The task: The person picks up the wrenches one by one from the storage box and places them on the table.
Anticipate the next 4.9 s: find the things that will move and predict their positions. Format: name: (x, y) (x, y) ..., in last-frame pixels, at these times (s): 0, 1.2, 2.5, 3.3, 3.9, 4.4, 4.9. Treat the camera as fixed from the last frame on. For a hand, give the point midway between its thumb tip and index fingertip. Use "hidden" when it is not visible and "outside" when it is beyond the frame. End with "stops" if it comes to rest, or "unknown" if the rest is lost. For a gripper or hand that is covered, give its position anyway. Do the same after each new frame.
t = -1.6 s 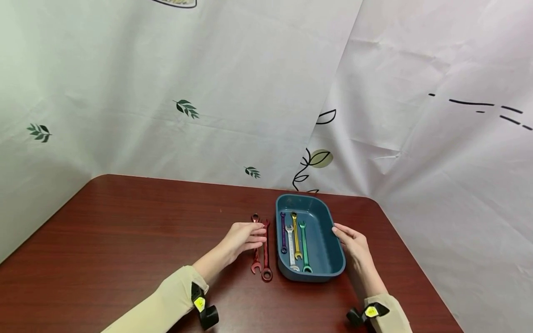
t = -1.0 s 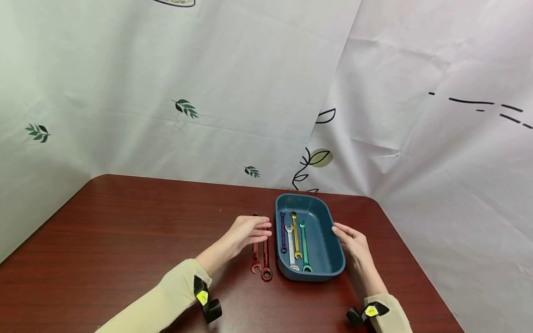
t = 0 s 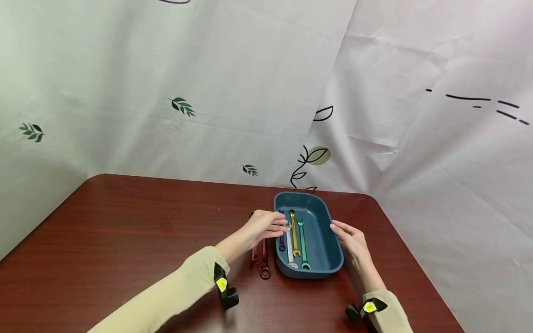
left hand: (281, 218) (292, 217) (302, 221) (301, 222) (302, 226) (304, 234) (307, 236)

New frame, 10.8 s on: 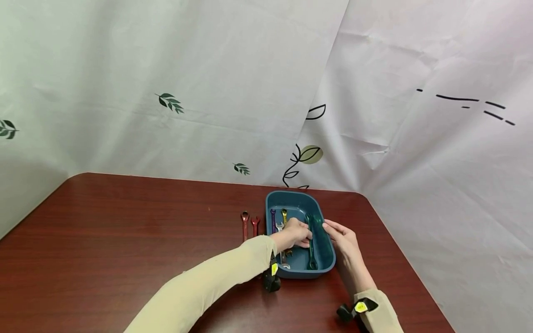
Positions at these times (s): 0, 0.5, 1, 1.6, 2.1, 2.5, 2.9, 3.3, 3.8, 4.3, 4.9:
green wrench: (311, 242) (311, 240) (311, 239) (311, 236) (311, 234) (305, 232) (303, 232) (300, 232) (292, 234) (288, 232) (281, 231)
left hand: (309, 234) (309, 231) (308, 230) (308, 227) (308, 225) (303, 224) (300, 223) (297, 223) (289, 224) (284, 224) (276, 221)

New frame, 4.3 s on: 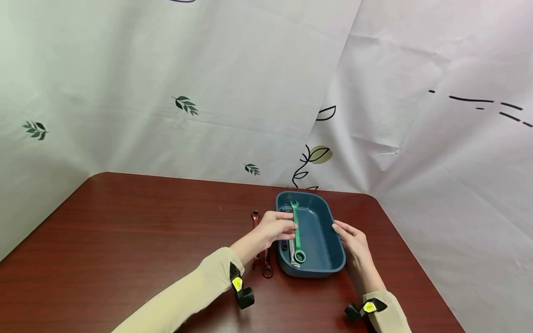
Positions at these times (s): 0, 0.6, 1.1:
green wrench: (297, 231) (290, 230) (282, 229)
left hand: (293, 223) (286, 220) (278, 220)

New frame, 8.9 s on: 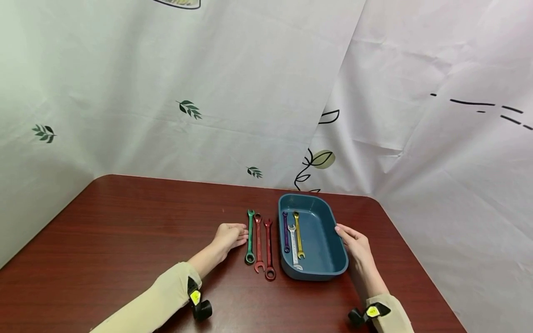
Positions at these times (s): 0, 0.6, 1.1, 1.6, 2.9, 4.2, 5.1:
left hand: (240, 232) (240, 232) (241, 229) (248, 227) (272, 218) (289, 210) (298, 216)

